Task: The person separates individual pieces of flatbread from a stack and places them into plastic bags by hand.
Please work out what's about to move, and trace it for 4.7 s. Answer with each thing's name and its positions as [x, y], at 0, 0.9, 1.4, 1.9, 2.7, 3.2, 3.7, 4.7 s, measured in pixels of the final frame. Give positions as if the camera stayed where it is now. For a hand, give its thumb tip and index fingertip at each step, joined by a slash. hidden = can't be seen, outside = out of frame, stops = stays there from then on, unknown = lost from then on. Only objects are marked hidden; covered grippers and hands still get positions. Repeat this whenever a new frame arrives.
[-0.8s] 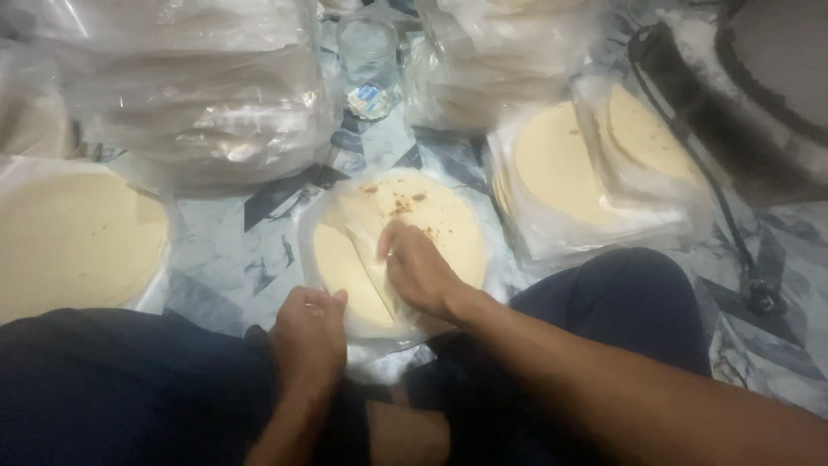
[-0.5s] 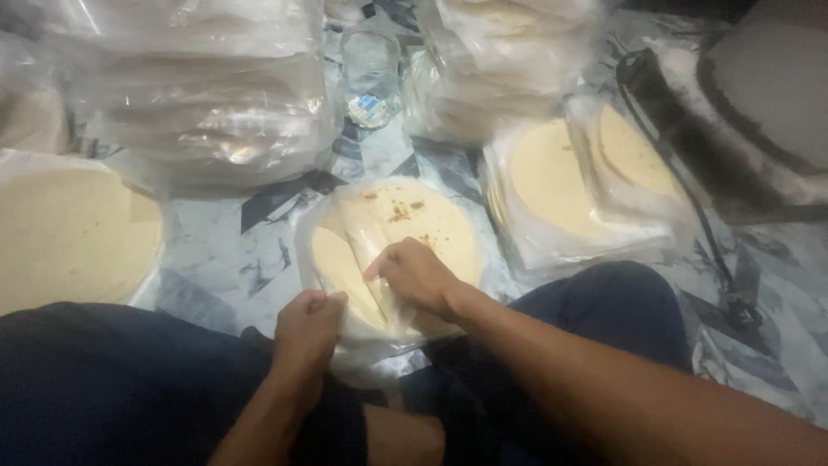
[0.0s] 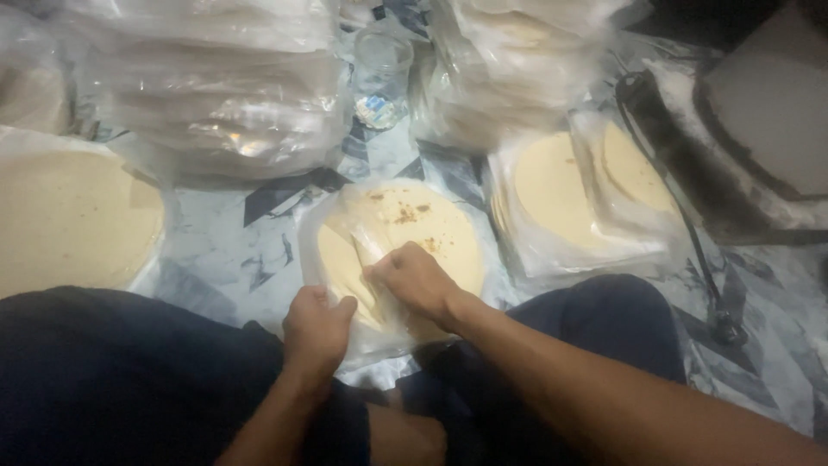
left hand: [353, 304]/[327, 298] [371, 298]/[340, 300] [357, 288]/[346, 298] [360, 292]/[351, 298] [379, 296]/[350, 297] [348, 311]/[339, 301] [357, 298]/[350, 307] [358, 291]/[361, 301]
right hand: [367, 273]/[377, 292] [364, 288]/[373, 296] [375, 267]/[396, 259] [368, 272]/[377, 293] [373, 272]/[382, 294] [368, 267]/[378, 268] [393, 256]/[401, 245] [380, 267]/[378, 283]

